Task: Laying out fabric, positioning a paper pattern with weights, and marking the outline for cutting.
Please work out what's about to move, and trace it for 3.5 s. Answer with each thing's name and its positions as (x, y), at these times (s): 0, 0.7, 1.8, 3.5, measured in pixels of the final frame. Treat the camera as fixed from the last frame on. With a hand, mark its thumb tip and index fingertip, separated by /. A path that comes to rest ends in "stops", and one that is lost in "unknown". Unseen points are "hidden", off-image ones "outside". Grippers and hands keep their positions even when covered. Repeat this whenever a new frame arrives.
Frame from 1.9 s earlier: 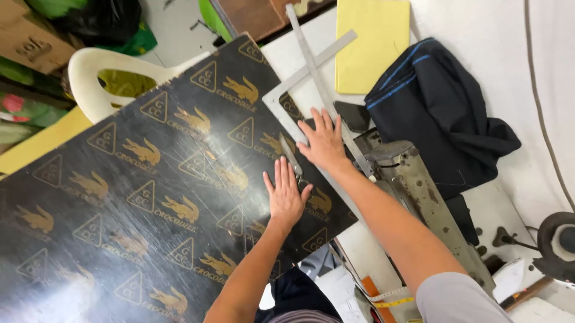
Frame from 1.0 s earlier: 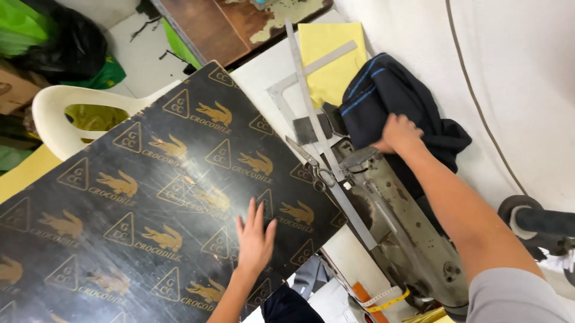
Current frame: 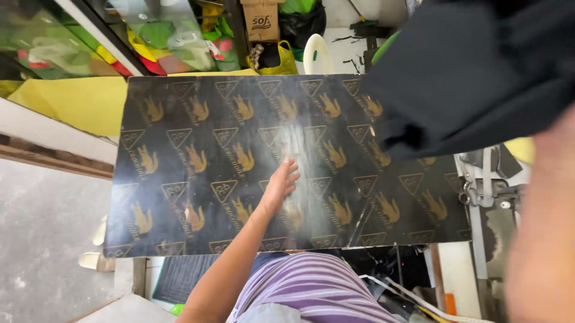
dark navy fabric with blue edge: (471, 162) (265, 173) (247, 145) (308, 157)
left hand: (287, 159)/(292, 161) (204, 187)/(194, 195) (110, 219)/(108, 217) (275, 223)/(256, 210)

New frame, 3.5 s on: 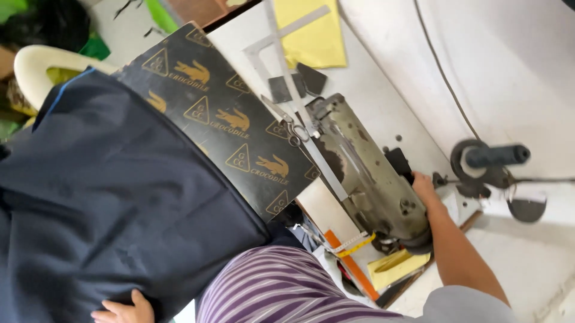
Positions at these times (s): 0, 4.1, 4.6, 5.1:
dark navy fabric with blue edge: (117, 206) (105, 177) (9, 234) outside
left hand: (137, 293)/(100, 302) (2, 258)/outside outside outside

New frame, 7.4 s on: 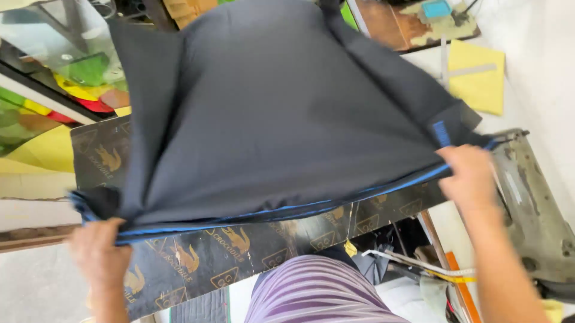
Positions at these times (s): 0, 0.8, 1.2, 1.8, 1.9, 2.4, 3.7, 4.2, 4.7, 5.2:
dark navy fabric with blue edge: (279, 121) (258, 166) (262, 163) (265, 169) (277, 164) (281, 148) (276, 166) (269, 162) (267, 165) (278, 166)
right hand: (451, 173)/(439, 150) (373, 220)/(381, 204) (389, 199)/(400, 187) (413, 145)/(411, 150) (419, 118)/(415, 123) (398, 149)/(400, 153) (410, 195)/(411, 191) (411, 197)/(416, 194) (410, 198)/(408, 193) (413, 193)/(409, 193)

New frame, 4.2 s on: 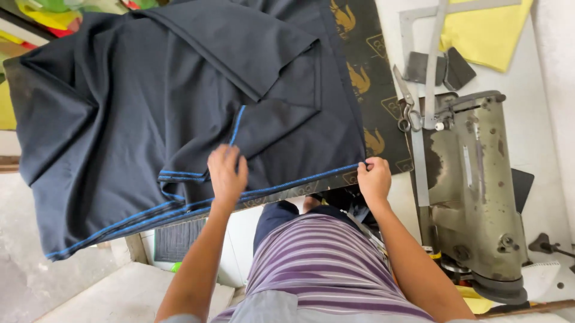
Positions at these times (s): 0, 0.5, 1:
dark navy fabric with blue edge: (189, 112) (188, 116) (200, 119)
left hand: (242, 158)/(238, 149) (289, 128)/(285, 127) (337, 160)/(331, 164)

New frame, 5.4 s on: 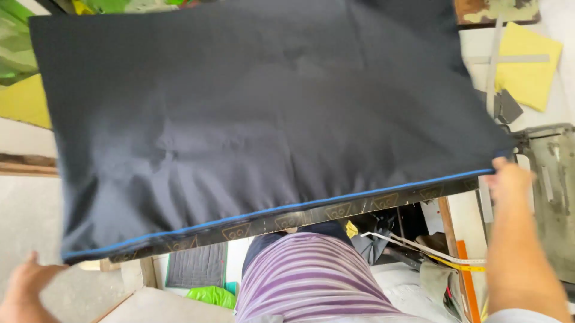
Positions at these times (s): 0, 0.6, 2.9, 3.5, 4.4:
dark navy fabric with blue edge: (265, 117) (275, 122) (275, 122) (296, 123) (288, 121)
left hand: (72, 266)/(30, 250) (218, 218)/(190, 210) (264, 113)/(265, 127) (432, 197)/(434, 181) (448, 187)/(438, 176)
right hand: (495, 162)/(513, 173) (477, 156)/(481, 143) (384, 135)/(396, 114) (476, 193)/(486, 182) (451, 178)/(444, 180)

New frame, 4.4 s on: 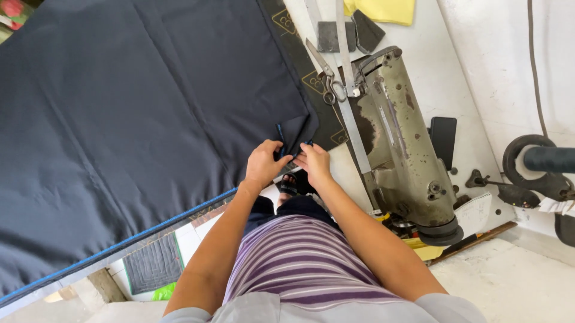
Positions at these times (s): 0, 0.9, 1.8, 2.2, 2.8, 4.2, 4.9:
dark navy fabric with blue edge: (139, 121) (130, 122) (142, 121) (141, 121) (153, 124) (132, 140) (146, 145)
left hand: (290, 158)/(281, 147) (249, 133)/(245, 131) (288, 152)/(281, 148) (280, 147)/(277, 145) (295, 154)/(291, 154) (285, 180)/(283, 179) (25, 268)/(36, 275)
right hand: (300, 144)/(302, 145) (299, 147)/(303, 145) (311, 139)/(308, 144) (307, 146)/(306, 147) (308, 148)/(307, 147) (292, 135)/(302, 141) (306, 120)/(315, 121)

